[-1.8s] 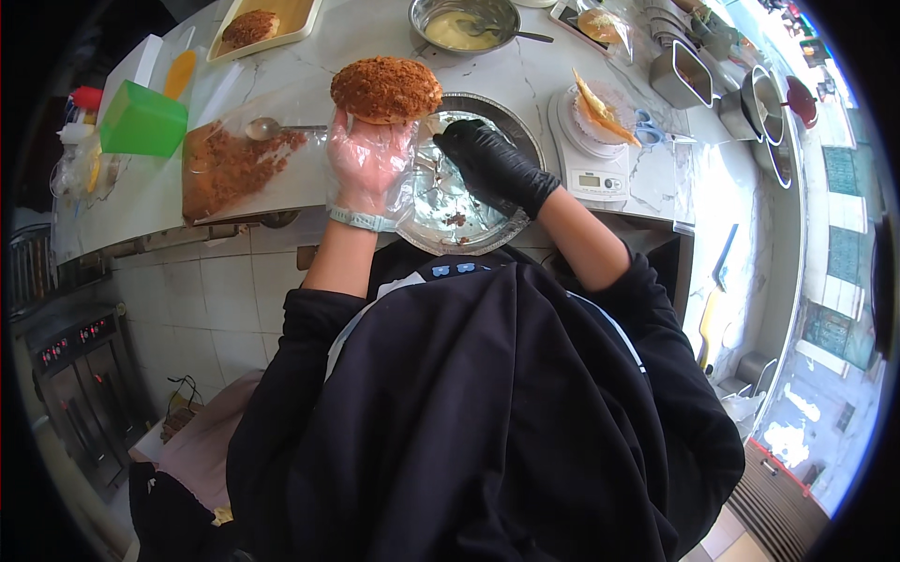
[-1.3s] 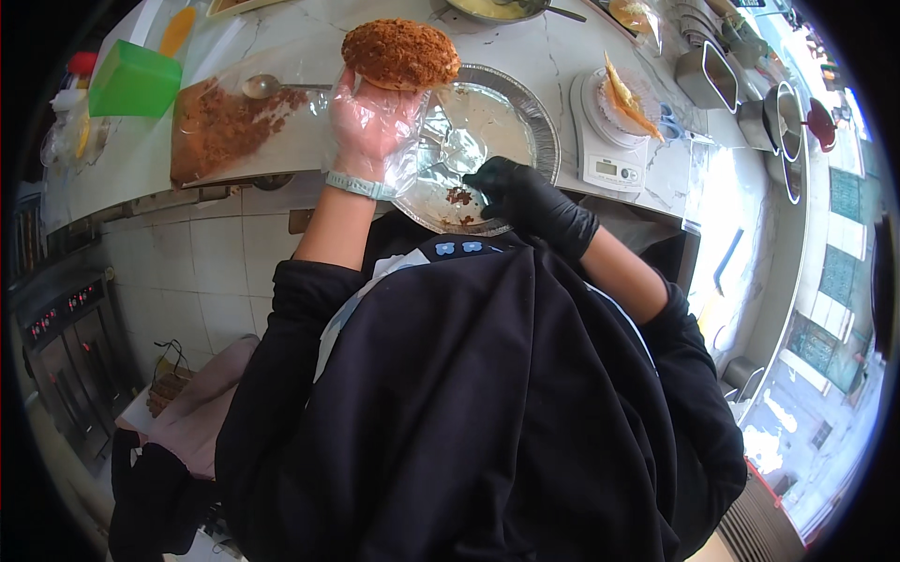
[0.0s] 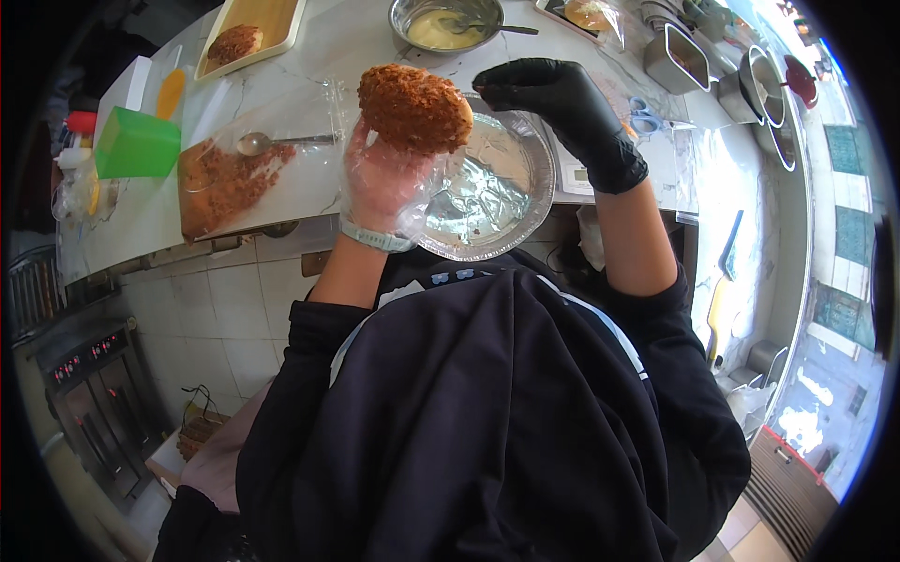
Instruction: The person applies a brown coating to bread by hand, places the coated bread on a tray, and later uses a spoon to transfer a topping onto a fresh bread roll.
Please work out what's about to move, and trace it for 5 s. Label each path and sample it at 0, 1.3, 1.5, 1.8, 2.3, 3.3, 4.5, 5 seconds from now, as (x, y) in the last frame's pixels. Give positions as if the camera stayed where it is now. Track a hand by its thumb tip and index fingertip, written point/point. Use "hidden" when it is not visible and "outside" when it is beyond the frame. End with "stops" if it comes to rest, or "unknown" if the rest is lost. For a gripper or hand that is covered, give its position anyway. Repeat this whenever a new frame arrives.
oval bread roll with brown coating: (415, 110) (426, 114) (424, 113) (420, 114) (416, 113) (368, 112) (404, 87) (428, 85)
left hand: (367, 110)/(408, 82) (366, 110)/(412, 81) (364, 109)/(411, 79) (368, 106)/(410, 77) (363, 108)/(408, 78) (319, 121)/(352, 92) (360, 83)/(398, 66) (389, 60)/(432, 48)
right hand: (501, 93)/(486, 82) (435, 61)/(427, 53) (443, 52)/(437, 42) (429, 84)/(417, 69) (474, 101)/(414, 84) (498, 127)/(480, 118) (421, 155)/(403, 141) (487, 241)/(467, 246)

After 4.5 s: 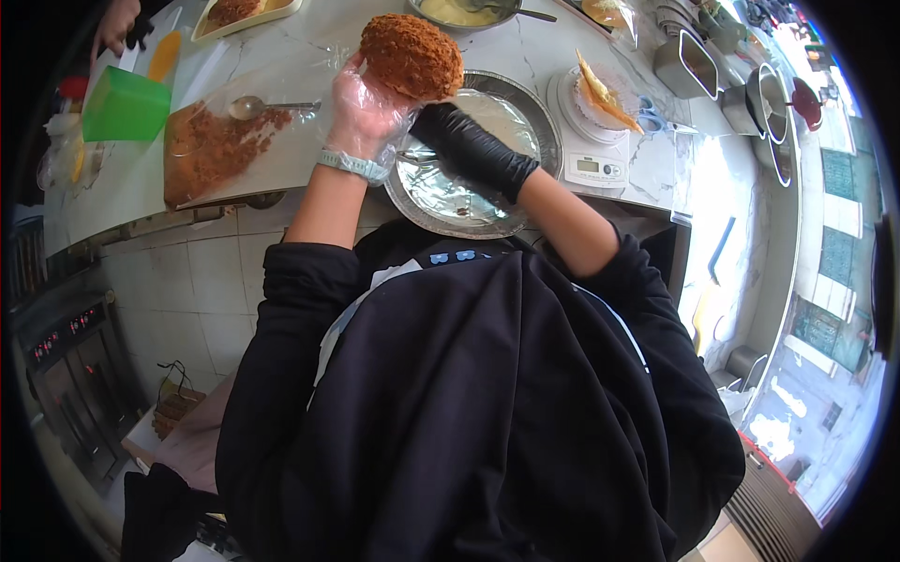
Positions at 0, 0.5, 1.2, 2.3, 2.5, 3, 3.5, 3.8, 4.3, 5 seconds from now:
oval bread roll with brown coating: (412, 58) (439, 57) (471, 58) (457, 52) (455, 56) (462, 62) (457, 60) (458, 60) (458, 59) (465, 59)
left hand: (367, 49)/(408, 35) (400, 28)/(448, 20) (437, 20)/(482, 16) (410, 32)/(455, 27) (409, 40)/(456, 30) (418, 54)/(464, 40) (409, 54)/(455, 41) (408, 54)/(460, 37) (410, 54)/(455, 40) (415, 48)/(470, 31)
right hand: (423, 128)/(406, 112) (483, 223)/(462, 226) (518, 209)/(491, 193) (478, 213)/(461, 207) (534, 130)/(516, 112) (532, 72)/(524, 63) (552, 113)/(512, 66) (549, 115)/(511, 63) (529, 127)/(492, 88) (544, 129)/(513, 67)

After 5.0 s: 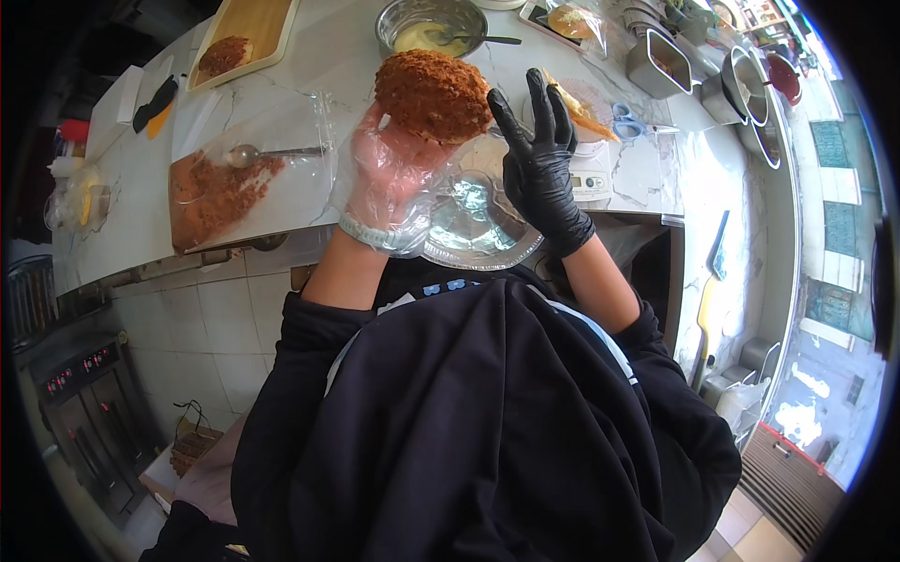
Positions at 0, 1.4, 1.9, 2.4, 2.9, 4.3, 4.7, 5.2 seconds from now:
oval bread roll with brown coating: (433, 97) (435, 138) (444, 147) (450, 147) (427, 137) (446, 167) (451, 169) (454, 169)
left hand: (386, 93)/(434, 69) (390, 123)/(429, 103) (399, 127)/(438, 110) (404, 125)/(447, 111) (381, 120)/(428, 106) (397, 140)/(439, 130) (403, 139)/(447, 131) (408, 140)/(452, 132)
right hand: (518, 152)/(476, 99) (514, 124)/(441, 82) (486, 96)/(420, 87) (478, 121)/(422, 107) (513, 117)/(474, 77) (462, 110)/(438, 101) (460, 116)/(444, 105) (472, 120)/(458, 97)

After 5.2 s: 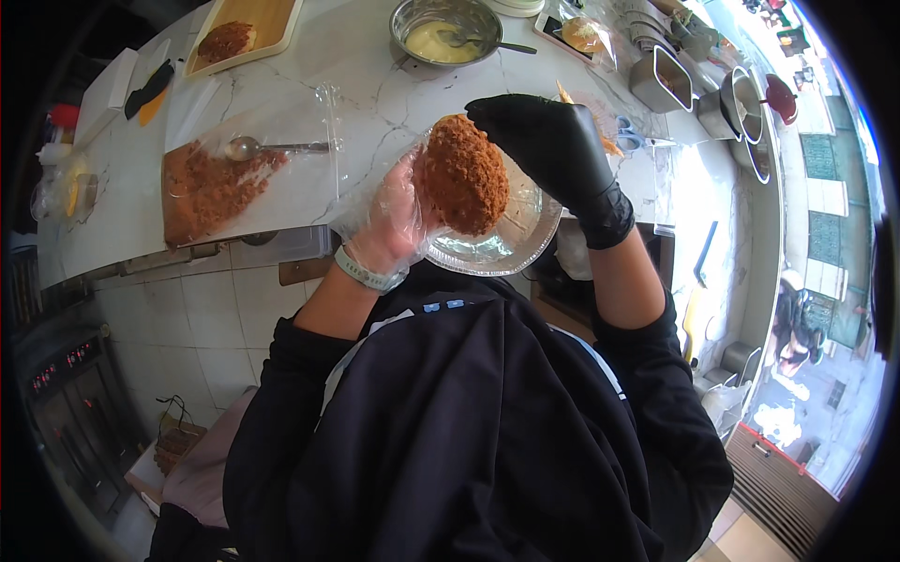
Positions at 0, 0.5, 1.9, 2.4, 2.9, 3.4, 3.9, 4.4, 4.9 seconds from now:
oval bread roll with brown coating: (464, 174) (466, 175) (466, 179) (417, 156) (411, 150) (422, 134) (425, 135) stops
left hand: (420, 143)/(464, 137) (423, 145)/(466, 137) (424, 147)/(467, 140) (372, 132)/(414, 122) (366, 127)/(410, 119) (378, 113)/(420, 108) stops
right hand: (492, 130)/(479, 105) (493, 137)/(474, 120) (496, 146)/(475, 132) (514, 169)/(499, 148) (464, 196)/(444, 175) (436, 225)/(408, 212) (501, 207)/(494, 195) (499, 236)/(486, 223) (456, 224)/(435, 212)

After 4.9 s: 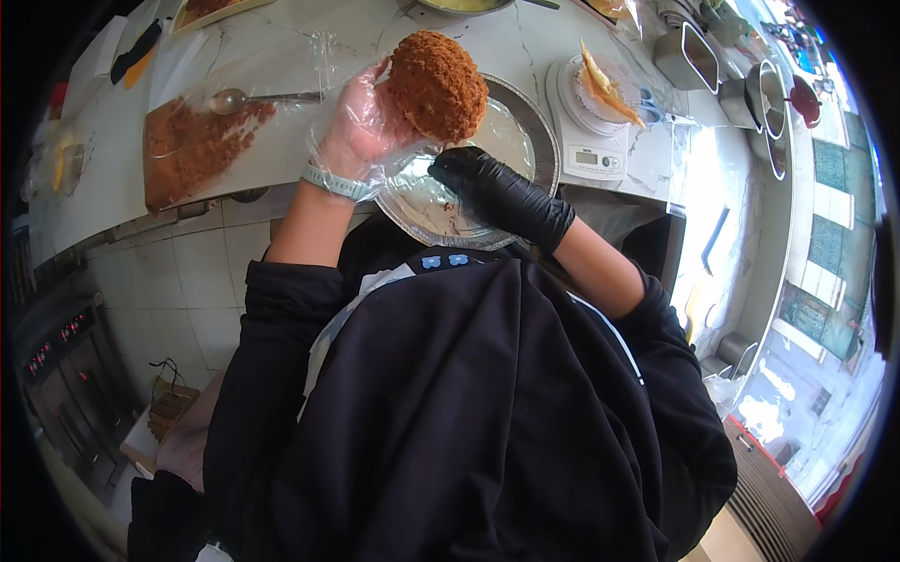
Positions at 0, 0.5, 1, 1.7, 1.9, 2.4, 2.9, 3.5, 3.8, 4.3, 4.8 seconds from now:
oval bread roll with brown coating: (434, 87) (438, 88) (439, 83) (482, 112) (483, 110) (484, 107) (488, 114) (484, 122) (486, 123) (487, 127) (452, 106)
right hand: (457, 183)/(435, 169) (462, 219)/(441, 214) (498, 150)/(495, 144) (511, 60)/(503, 48) (512, 57)/(502, 45) (562, 84)/(523, 52) (555, 90)/(501, 54) (537, 118)/(471, 98) (550, 131)/(478, 111) (552, 161)/(495, 145) (515, 148)/(492, 98)

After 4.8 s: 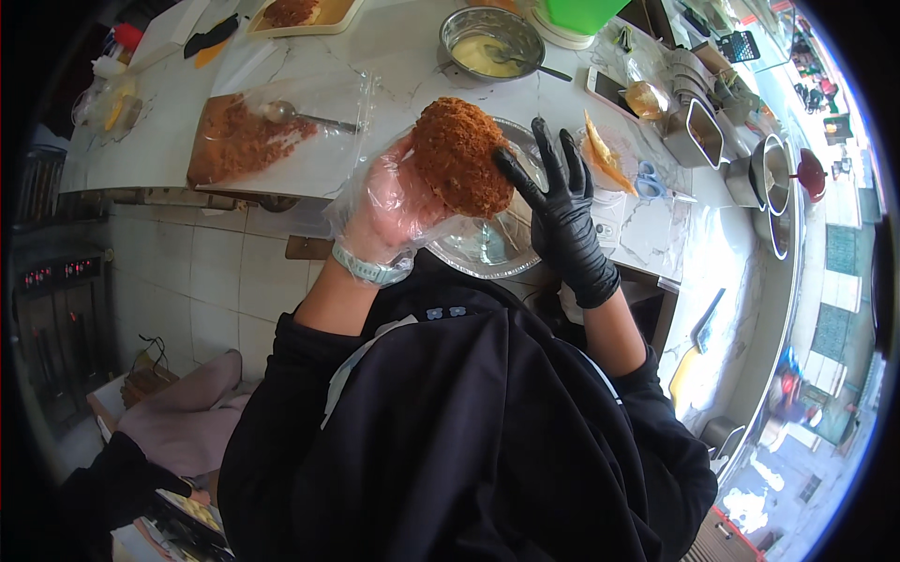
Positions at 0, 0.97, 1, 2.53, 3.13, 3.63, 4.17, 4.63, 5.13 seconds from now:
oval bread roll with brown coating: (463, 156) outside outside outside outside outside outside outside outside
left hand: (416, 129)/(466, 122) outside outside outside (160, 104)/(184, 83) (171, 179)/(190, 157) (182, 92)/(197, 84) (270, 67)/(278, 44) (271, 63)/(278, 38)
right hand: (514, 204)/(496, 153) (514, 177)/(552, 129) (515, 178)/(558, 131) (576, 160)/(639, 135) (392, 4)/outside (336, 1)/outside (331, 3)/outside outside outside

